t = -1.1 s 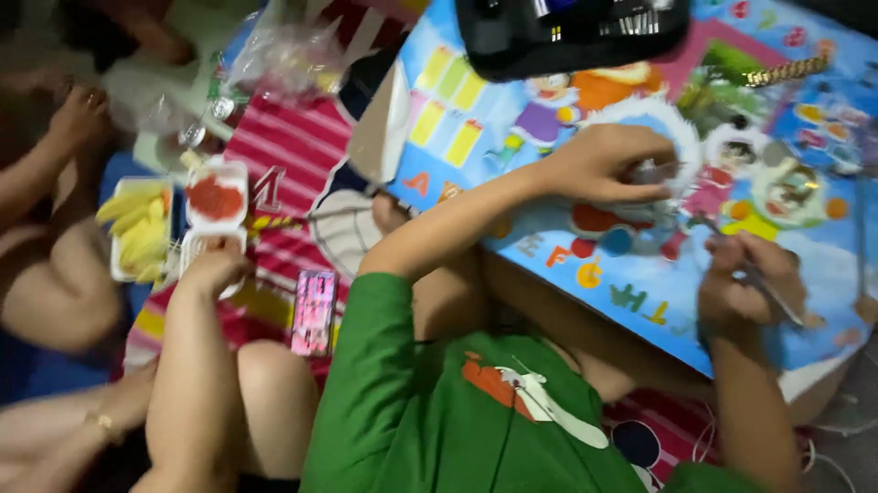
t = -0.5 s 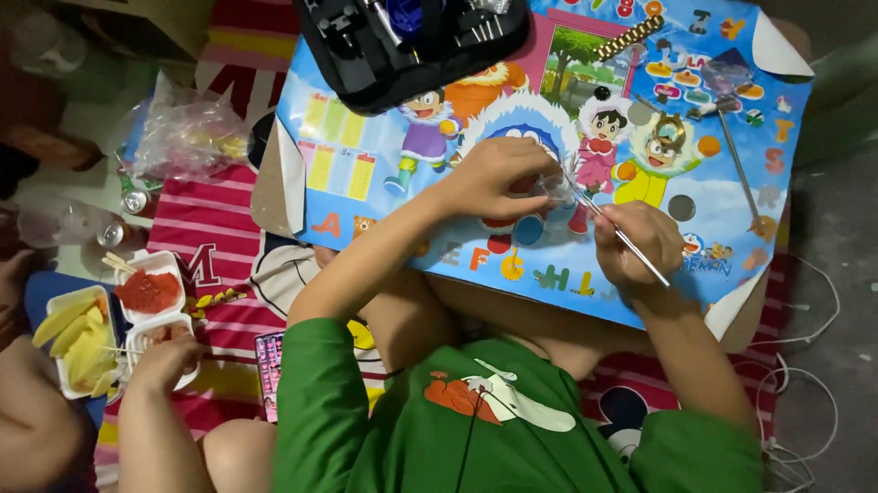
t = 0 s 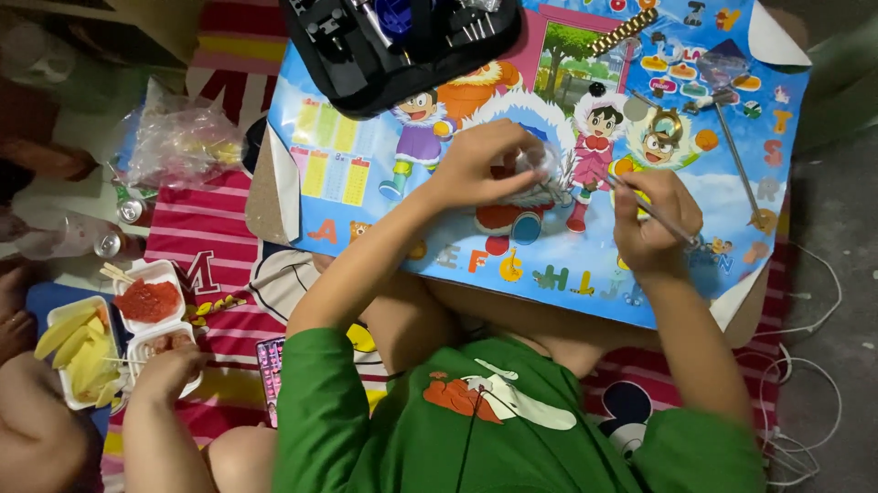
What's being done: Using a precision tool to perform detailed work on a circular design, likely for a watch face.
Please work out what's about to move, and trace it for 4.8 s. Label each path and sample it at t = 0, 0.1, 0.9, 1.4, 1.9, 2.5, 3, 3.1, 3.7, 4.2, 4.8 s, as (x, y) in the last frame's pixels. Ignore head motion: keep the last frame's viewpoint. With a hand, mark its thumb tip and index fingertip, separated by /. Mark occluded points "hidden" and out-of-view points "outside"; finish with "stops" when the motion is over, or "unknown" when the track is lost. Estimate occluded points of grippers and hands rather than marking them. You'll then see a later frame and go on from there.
metal tweezers: (650, 210) (640, 197) (625, 177) (621, 181) (666, 185) (623, 192) (614, 193) (615, 194) (649, 195) (643, 173) (632, 169)
right hand: (616, 194)/(623, 173) (608, 175)/(617, 163) (597, 157)/(608, 149) (593, 159)/(599, 151) (633, 165)/(641, 156) (594, 172)/(589, 169) (588, 176)/(583, 163) (589, 177)/(585, 165) (630, 177)/(623, 167) (608, 152)/(608, 151) (604, 158)/(604, 159)

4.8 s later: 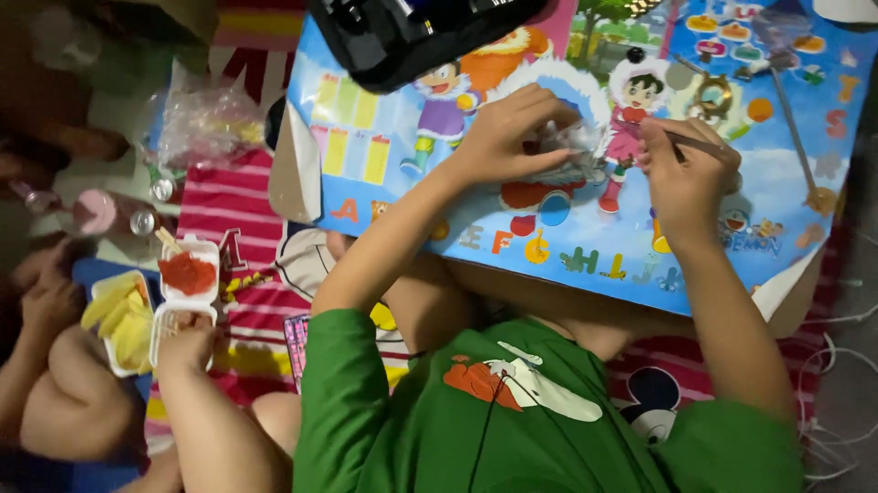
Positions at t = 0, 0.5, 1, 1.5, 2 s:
metal tweezers: (675, 137) (668, 170) stops
small clear plastic bag: (571, 144) (568, 132) (572, 122) stops
left hand: (571, 150)/(571, 123) (569, 148)/(567, 116) (581, 136)/(571, 107) (585, 137)/(581, 103) (575, 144)/(571, 117)
right hand: (643, 125)/(643, 126) (654, 167)/(646, 143) (682, 174)/(663, 161) (686, 172)/(663, 170) (694, 172)/(678, 184)

